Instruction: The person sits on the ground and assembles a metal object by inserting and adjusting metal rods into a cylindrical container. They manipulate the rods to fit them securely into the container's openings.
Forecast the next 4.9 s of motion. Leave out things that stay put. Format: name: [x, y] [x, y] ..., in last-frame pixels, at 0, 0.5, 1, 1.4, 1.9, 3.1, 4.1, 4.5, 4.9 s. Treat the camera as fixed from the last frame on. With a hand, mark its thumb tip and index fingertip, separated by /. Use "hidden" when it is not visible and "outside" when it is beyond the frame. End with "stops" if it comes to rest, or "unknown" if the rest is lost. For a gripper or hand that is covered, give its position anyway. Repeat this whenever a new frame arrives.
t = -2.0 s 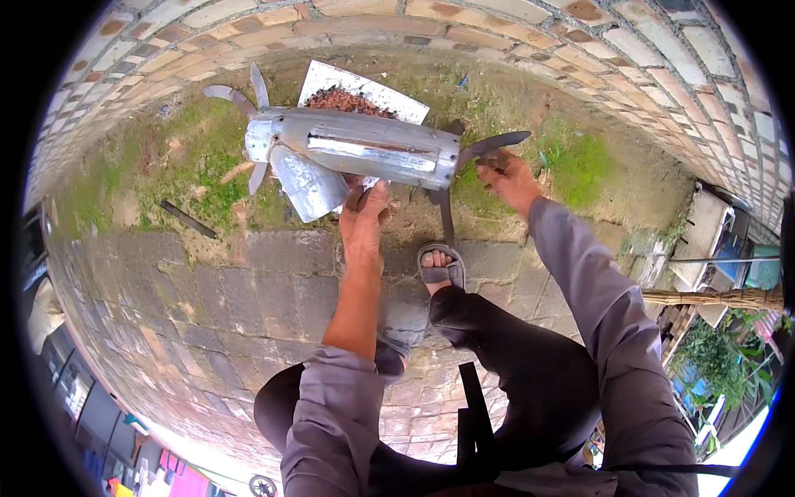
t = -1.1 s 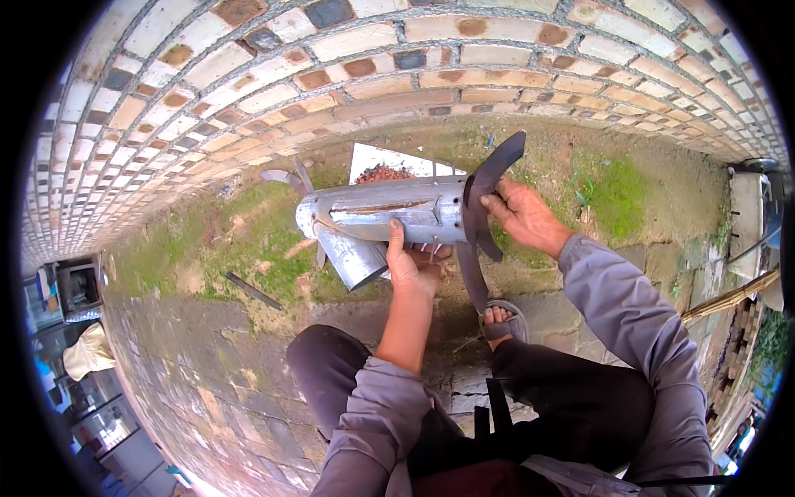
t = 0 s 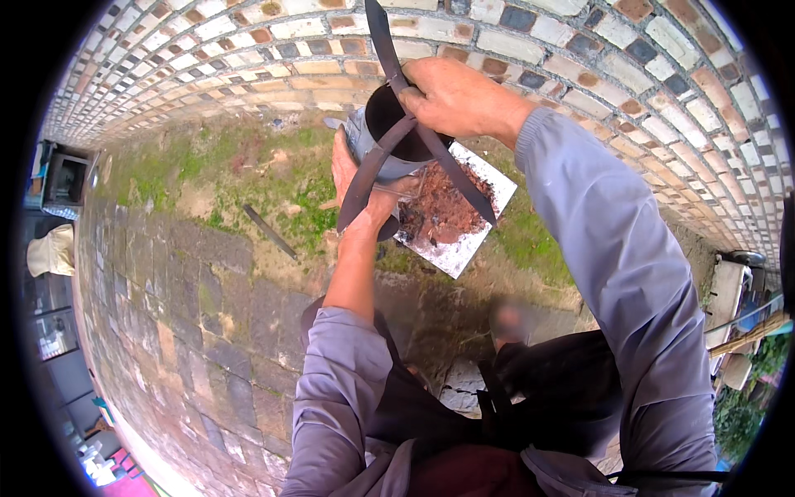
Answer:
cylindrical metal stove with side pipe: [383, 143] [396, 142] [456, 157] [465, 165] [482, 168] [429, 166] [424, 162] [393, 168] [393, 177]
cross of dark curved metal strips: [414, 114] [435, 122] [495, 128] [501, 133] [536, 131] [444, 136] [446, 131] [419, 139] [419, 141]
left hand: [410, 179]/[346, 125] [426, 175]/[352, 123] [501, 192]/[424, 134] [503, 193]/[422, 146] [507, 199]/[448, 135] [471, 199]/[389, 132] [463, 197]/[387, 132] [432, 260]/[377, 207] [412, 240]/[387, 223]
right hand: [404, 97]/[418, 93] [431, 104]/[447, 103] [479, 102]/[502, 102] [495, 114]/[509, 103] [532, 107]/[540, 104] [439, 115]/[444, 105] [348, 55]/[368, 88] [333, 66]/[355, 90] [333, 65]/[356, 89]

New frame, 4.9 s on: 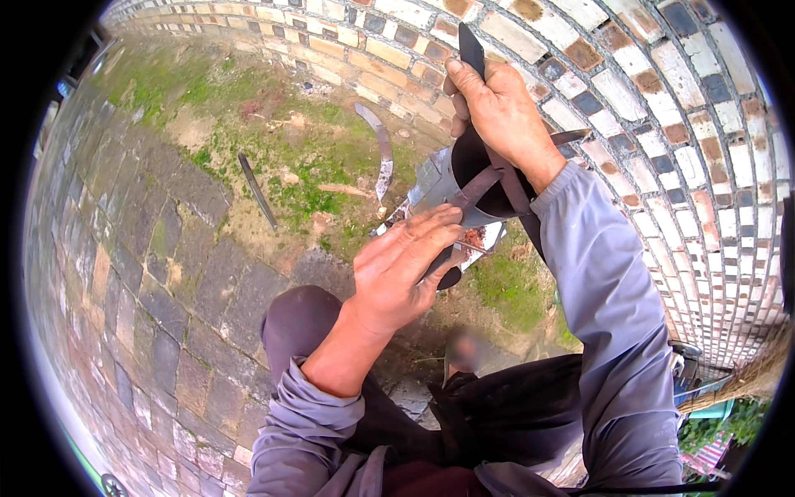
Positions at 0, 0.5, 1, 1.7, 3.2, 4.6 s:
cylindrical metal stove with side pipe: [447, 186] [459, 190] [459, 190] [466, 187] [475, 185] [455, 185]
cross of dark curved metal strips: [502, 168] [512, 174] [509, 168] [512, 168] [518, 171] [446, 164]
left hand: [463, 250]/[455, 226] [462, 226]/[453, 211] [467, 225]/[425, 177] [497, 194]/[459, 137] [503, 200]/[488, 164] [398, 192]/[397, 174]
right hand: [450, 65]/[448, 94] [459, 71]/[458, 101] [455, 69]/[453, 99] [489, 98]/[502, 110] [545, 241]/[554, 229] [488, 263]/[494, 244]

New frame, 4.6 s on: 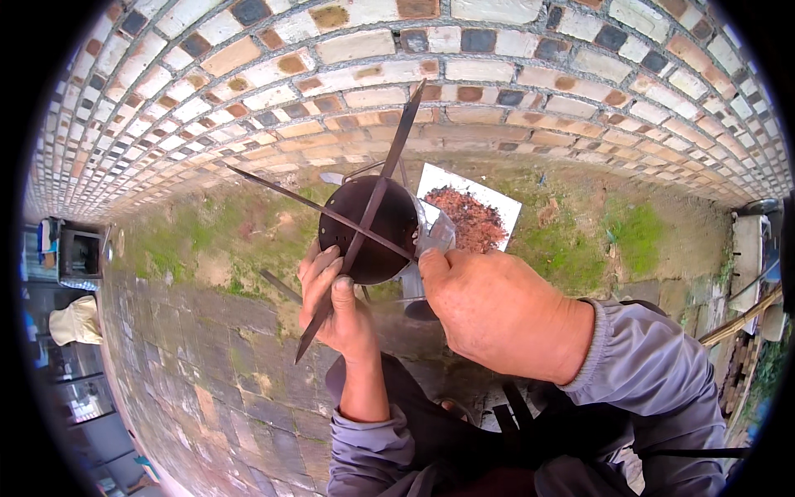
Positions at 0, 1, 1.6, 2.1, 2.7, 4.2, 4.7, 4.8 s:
cylindrical metal stove with side pipe: [395, 232] [402, 239] [403, 242] [410, 242] [433, 237] [437, 227] stops
cross of dark curved metal strips: [363, 230] [396, 212] [407, 202] [413, 194] [427, 191] [443, 181] stops
left hand: [344, 276]/[338, 258] [371, 275]/[352, 242] [255, 249]/[255, 224] [426, 130]/[392, 123] [351, 100]/[341, 74] [401, 175]/[384, 144] [400, 175]/[395, 157] [400, 176]/[394, 158]
right hand: [449, 300]/[450, 275] [496, 281]/[489, 259] [494, 272]/[484, 237] [500, 259]/[492, 234] [519, 239]/[520, 223] [521, 239]/[520, 220] [522, 240]/[521, 223] [521, 243]/[523, 227]

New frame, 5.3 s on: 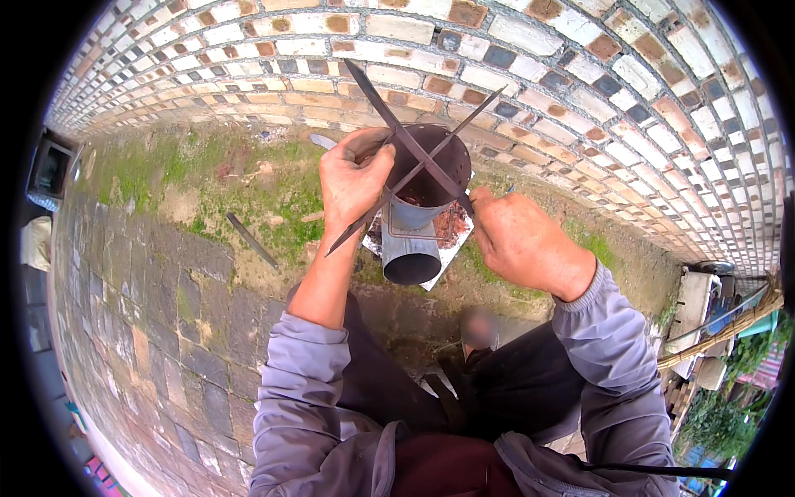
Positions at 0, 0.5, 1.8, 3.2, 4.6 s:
cylindrical metal stove with side pipe: [419, 193] [418, 193] [422, 192] [422, 192] [444, 193]
cross of dark curved metal strips: [425, 159] [431, 156] [442, 153] [442, 154] [476, 152]
left hand: [388, 149]/[387, 132] [393, 145]/[390, 130] [419, 94]/[403, 116] [413, 145]/[410, 123] [448, 140]/[437, 111]
right hand: [481, 223]/[481, 207] [487, 223]/[490, 206] [495, 217]/[499, 203] [489, 217]/[492, 205] [526, 212]/[531, 201]

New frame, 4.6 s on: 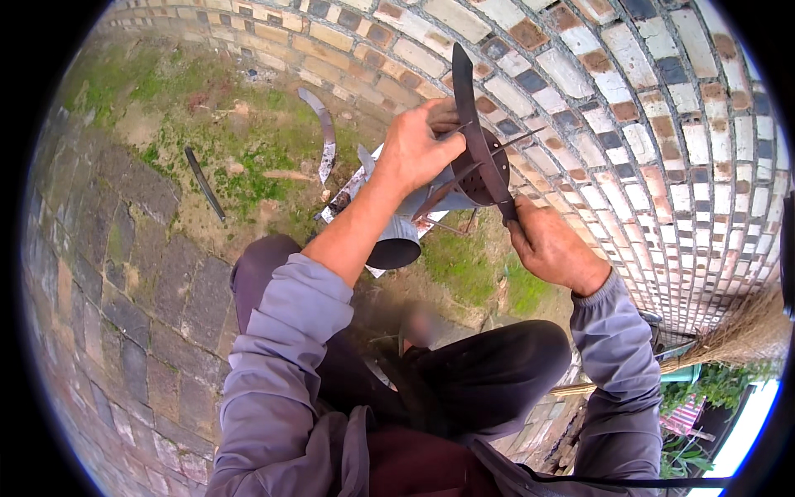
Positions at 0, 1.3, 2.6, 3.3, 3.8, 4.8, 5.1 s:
cylindrical metal stove with side pipe: [437, 186] [424, 185] [424, 182] [430, 186] [418, 183] stops
cross of dark curved metal strips: [483, 158] [467, 152] [467, 151] [476, 154] [458, 149] [452, 148] [461, 151]
left hand: [460, 138]/[455, 107] [446, 125]/[444, 99] [445, 130]/[438, 101] [452, 130]/[448, 103] [432, 122]/[431, 98] [411, 117]/[407, 91] [419, 116]/[413, 91]
right hand: [514, 226]/[521, 218] [505, 221]/[510, 208] [500, 226]/[504, 211] [510, 226]/[514, 212] [493, 221]/[499, 211] [475, 239]/[484, 237] [500, 230]/[496, 216]

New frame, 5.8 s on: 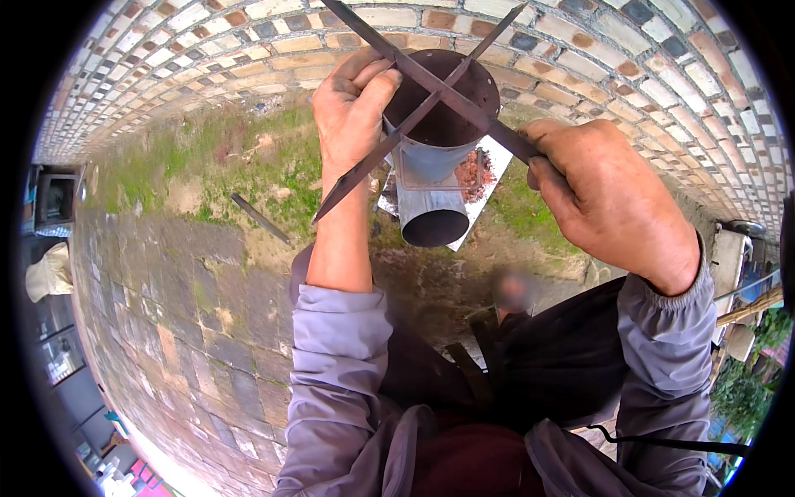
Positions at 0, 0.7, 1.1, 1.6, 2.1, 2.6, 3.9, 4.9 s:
cylindrical metal stove with side pipe: [435, 139] [435, 141] [430, 143] [432, 140] [415, 150] [417, 150] [424, 144] [436, 143]
cross of dark curved metal strips: [443, 91] [453, 92] [446, 94] [403, 106] [383, 119] [387, 121] [385, 125] [394, 122]
left hand: [391, 74]/[382, 51] [383, 72]/[371, 55] [377, 72]/[366, 56] [363, 77]/[354, 61] [340, 88]/[334, 73] [342, 89]/[341, 74] [379, 175]/[396, 136] [423, 161]/[413, 119]
right hand: [541, 165]/[534, 152] [539, 166]/[525, 150] [533, 178]/[525, 161] [493, 70]/[515, 106] [411, 73]/[426, 85] [411, 72]/[414, 78] [391, 73]/[404, 82] [402, 76]/[419, 81]

